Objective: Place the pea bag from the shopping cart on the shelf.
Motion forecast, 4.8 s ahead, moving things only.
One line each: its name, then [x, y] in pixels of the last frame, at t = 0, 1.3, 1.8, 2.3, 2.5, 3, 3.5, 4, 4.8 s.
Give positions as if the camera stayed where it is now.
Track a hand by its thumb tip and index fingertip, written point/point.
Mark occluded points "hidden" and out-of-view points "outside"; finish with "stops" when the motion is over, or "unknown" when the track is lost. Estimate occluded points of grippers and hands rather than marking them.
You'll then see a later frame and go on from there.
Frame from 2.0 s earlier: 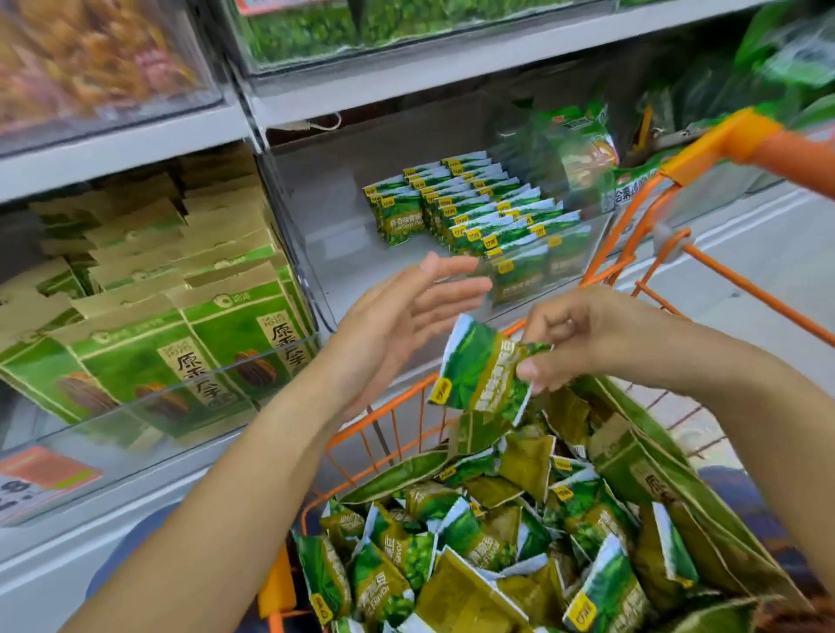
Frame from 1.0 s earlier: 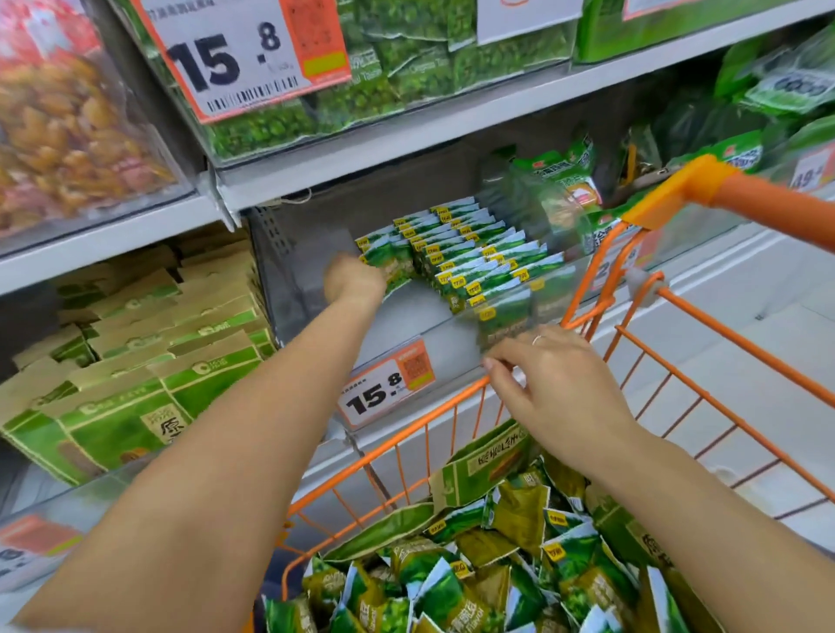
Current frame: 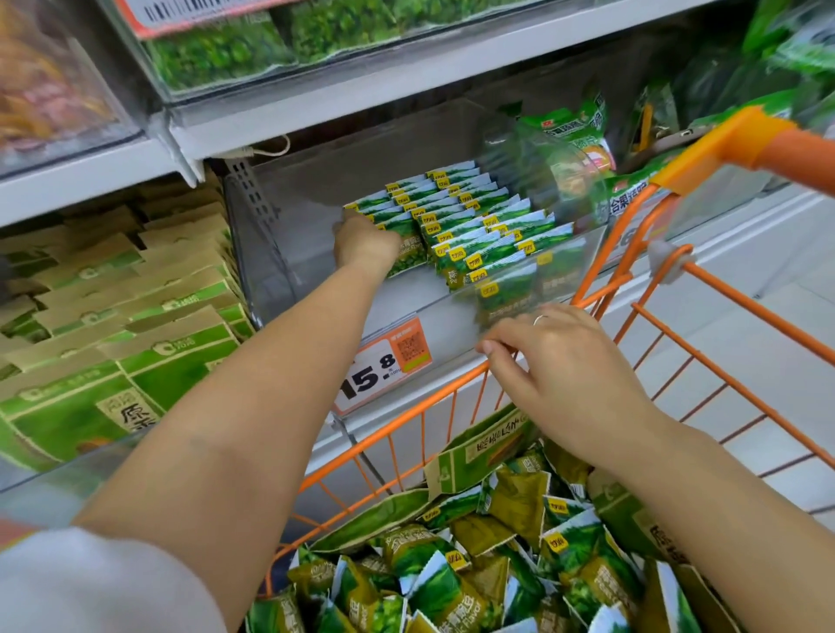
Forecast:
green pea bag: [403, 244] [365, 257] hidden hidden hidden hidden hidden hidden hidden
green pea bag: hidden [418, 431] [401, 227] [408, 255] [412, 258] [386, 276] [386, 276] [386, 276] hidden
green pea bag: hidden hidden hidden hidden hidden hidden [459, 443] [389, 345] [400, 231]
left hand: [387, 238]/[353, 216] [442, 407]/[427, 391] [392, 210]/[387, 219] [402, 244]/[381, 246] [413, 247]/[380, 237] [436, 424]/[458, 423] [417, 432]/[422, 382] [391, 375]/[375, 340] [393, 229]/[389, 244]
right hand: [490, 339]/[485, 351] [448, 397]/[457, 400] [470, 359]/[476, 378] [470, 355]/[475, 375] [471, 355]/[474, 372] [427, 552]/[432, 505] [443, 409]/[458, 466] [436, 406]/[428, 360] [486, 336]/[491, 284]

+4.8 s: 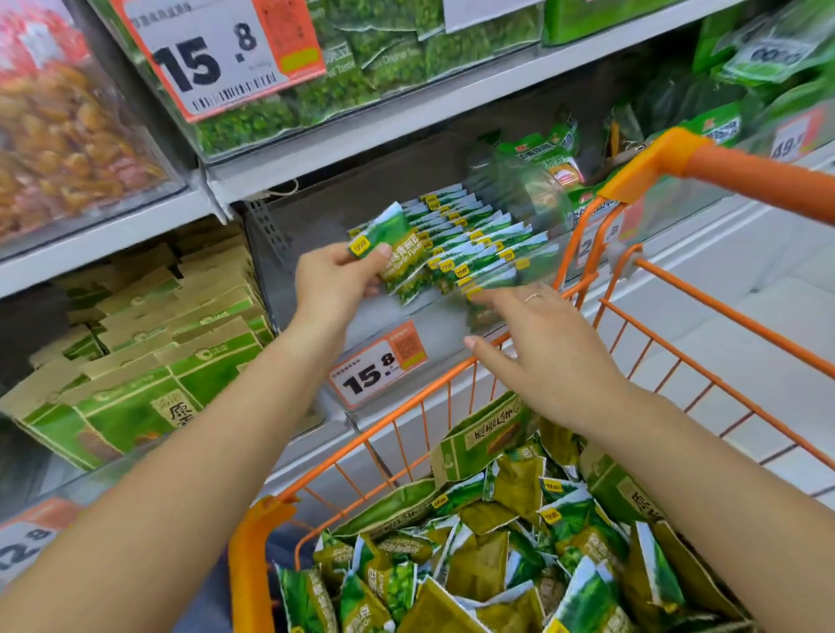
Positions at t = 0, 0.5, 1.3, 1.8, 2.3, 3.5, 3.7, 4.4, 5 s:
green pea bag: [394, 248] [413, 277] [408, 269] [396, 276] [396, 276] [396, 276] [396, 276] hidden hidden
green pea bag: [437, 612] [437, 612] [437, 612] [437, 612] outside [391, 407] [404, 417] [398, 248] [411, 277]
left hand: [386, 247]/[383, 259] [416, 274]/[394, 282] [406, 278]/[367, 252] [448, 503]/[461, 489] [419, 471]/[434, 456] [398, 418]/[379, 384] [412, 426]/[395, 399] [398, 251]/[376, 237] [408, 286]/[379, 257]
right hand: [466, 329]/[470, 287] [470, 340]/[466, 350] [465, 343]/[465, 343] [474, 571]/[492, 552] [425, 617]/[460, 591] [408, 371]/[402, 379] [393, 422]/[384, 393] [475, 303]/[481, 232] [468, 332]/[455, 331]

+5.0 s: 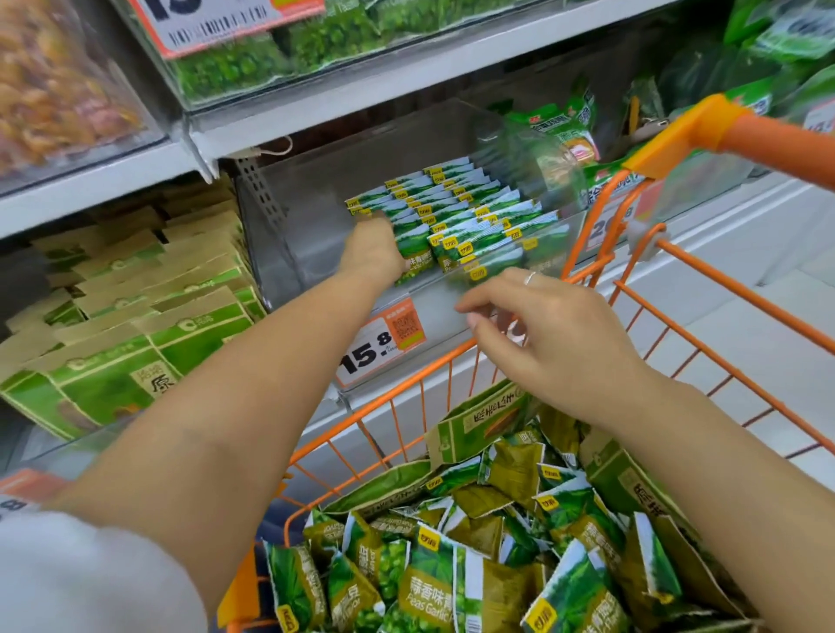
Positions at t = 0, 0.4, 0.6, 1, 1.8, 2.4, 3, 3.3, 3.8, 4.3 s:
green pea bag: [412, 253] [399, 263] [386, 272] [386, 272] hidden hidden hidden hidden hidden hidden
green pea bag: [428, 581] [428, 581] [429, 595] [431, 432] [413, 259] [424, 261] [407, 277] [407, 277] [407, 277] hidden
green pea bag: hidden hidden hidden hidden hidden hidden hidden hidden [465, 434] [405, 264]
left hand: [408, 263]/[379, 231] [432, 301]/[440, 297] [430, 430]/[445, 429] [446, 442]/[415, 431] [412, 262]/[390, 262] [420, 266]/[399, 242] [482, 477]/[481, 477] [463, 456]/[464, 458] [484, 444]/[451, 414] [403, 265]/[392, 262]
right hand: [472, 312]/[458, 311] [418, 558]/[423, 507] [419, 553]/[420, 531] [415, 389]/[421, 384] [463, 345]/[472, 346] [462, 356]/[460, 344] [506, 495]/[517, 488] [554, 574]/[552, 555] [461, 397]/[472, 390] [458, 312]/[466, 310]

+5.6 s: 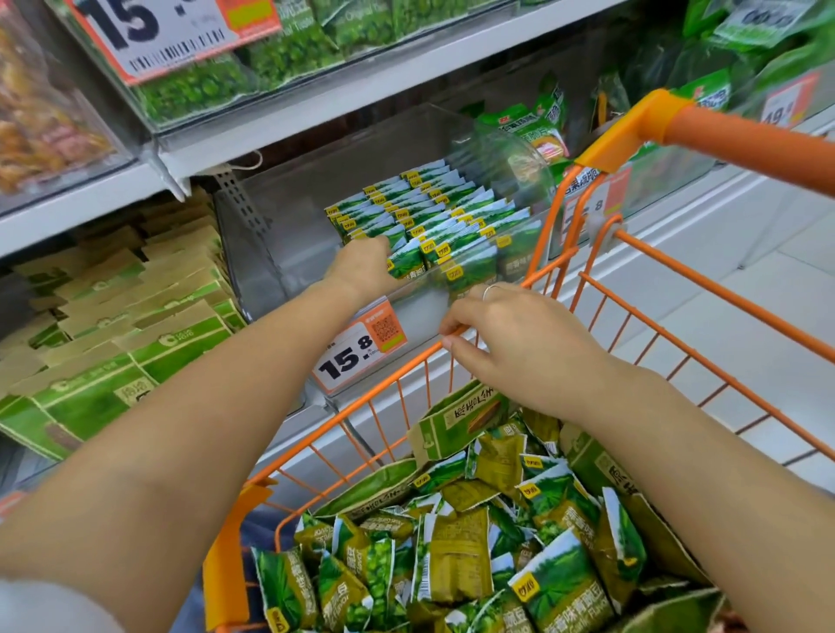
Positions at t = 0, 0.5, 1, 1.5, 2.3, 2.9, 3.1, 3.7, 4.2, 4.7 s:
green pea bag: [454, 555] [454, 555] [434, 541] [370, 467] [385, 248] [414, 270] [417, 279] [395, 289] stops
green pea bag: hidden hidden hidden hidden hidden hidden hidden hidden [348, 469] [329, 410]
left hand: [405, 276]/[381, 260] [405, 320]/[373, 348] [411, 516]/[412, 457] [388, 474]/[399, 455] [395, 252]/[367, 264] [409, 279]/[375, 277] [416, 266]/[370, 281] [340, 456]/[354, 457] [319, 457]/[269, 521] [298, 372]/[321, 414]
right hand: [438, 321]/[431, 313] [400, 409]/[413, 412] [446, 549]/[453, 526] [368, 383]/[397, 413] [417, 335]/[440, 349] [411, 348]/[423, 355] [405, 368]/[425, 377] [371, 546]/[387, 554] [382, 403]/[389, 425] [384, 375]/[385, 405]

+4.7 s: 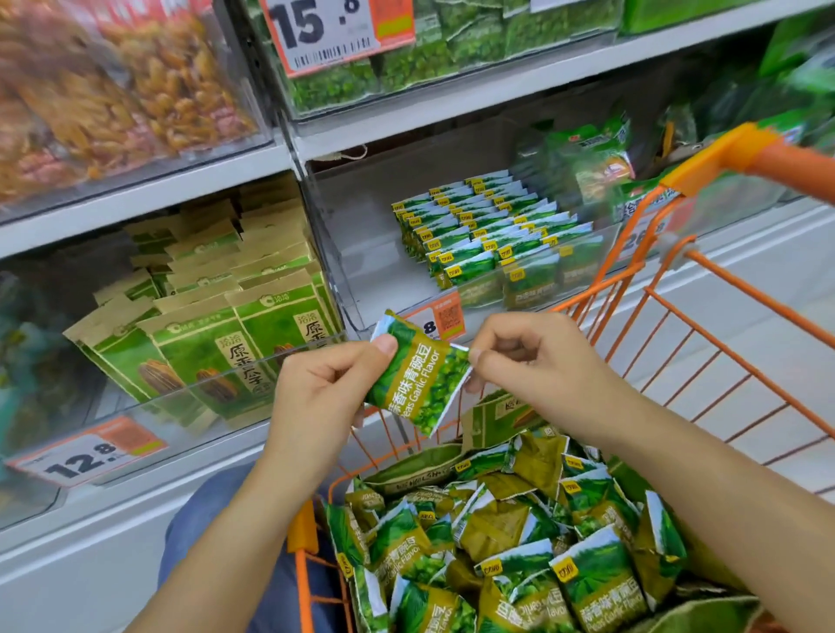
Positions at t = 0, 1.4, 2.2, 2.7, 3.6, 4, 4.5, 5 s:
green pea bag: [417, 375] [480, 278] [480, 278] hidden hidden hidden hidden hidden
green pea bag: hidden hidden [484, 312] [487, 278] [481, 300] [485, 299] [480, 291] [475, 289]
left hand: [396, 337]/[410, 377] [511, 444]/[518, 448] [488, 309]/[467, 319] [483, 275]/[471, 263] [465, 277]/[462, 280] [490, 280]/[472, 285] [480, 306]/[443, 279] [468, 252]/[445, 272]
right hand: [465, 351]/[466, 377] [588, 490]/[562, 468] [527, 304]/[531, 310] [530, 306]/[525, 309] [521, 310]/[516, 315] [521, 309]/[516, 314] [526, 306]/[521, 311] [522, 314]/[539, 335]

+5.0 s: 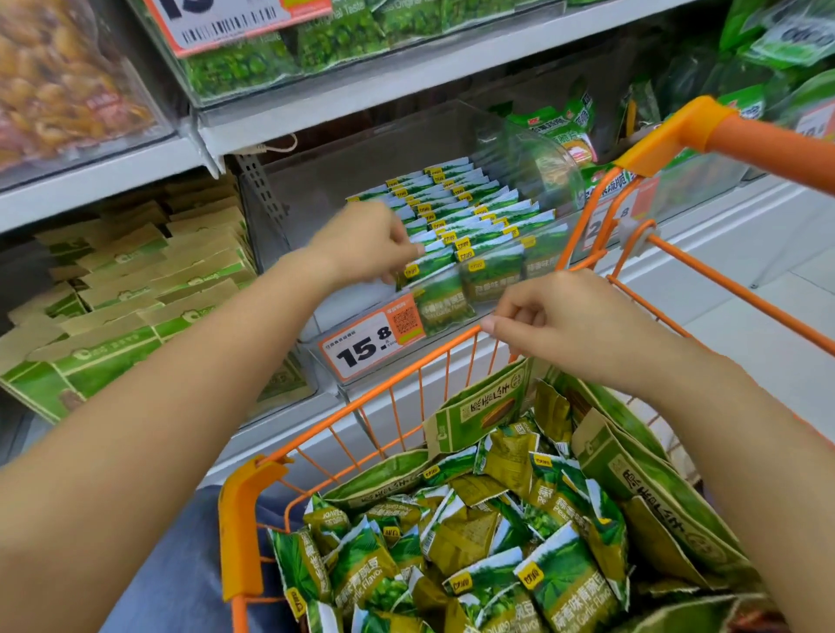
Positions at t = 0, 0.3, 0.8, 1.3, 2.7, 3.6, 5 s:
green pea bag: hidden hidden hidden [409, 394] [359, 234] [340, 218] [291, 279]
left hand: [424, 247]/[400, 270] [451, 418]/[444, 432] [443, 466]/[442, 464] [431, 433]/[411, 488] [330, 234]/[333, 228] [320, 213]/[312, 204] [321, 433]/[347, 431]
right hand: [477, 316]/[497, 337] [476, 480]/[478, 464] [448, 497]/[450, 499] [406, 378]/[430, 373] [435, 287]/[435, 264] [429, 247]/[452, 278] [317, 551]/[401, 554]

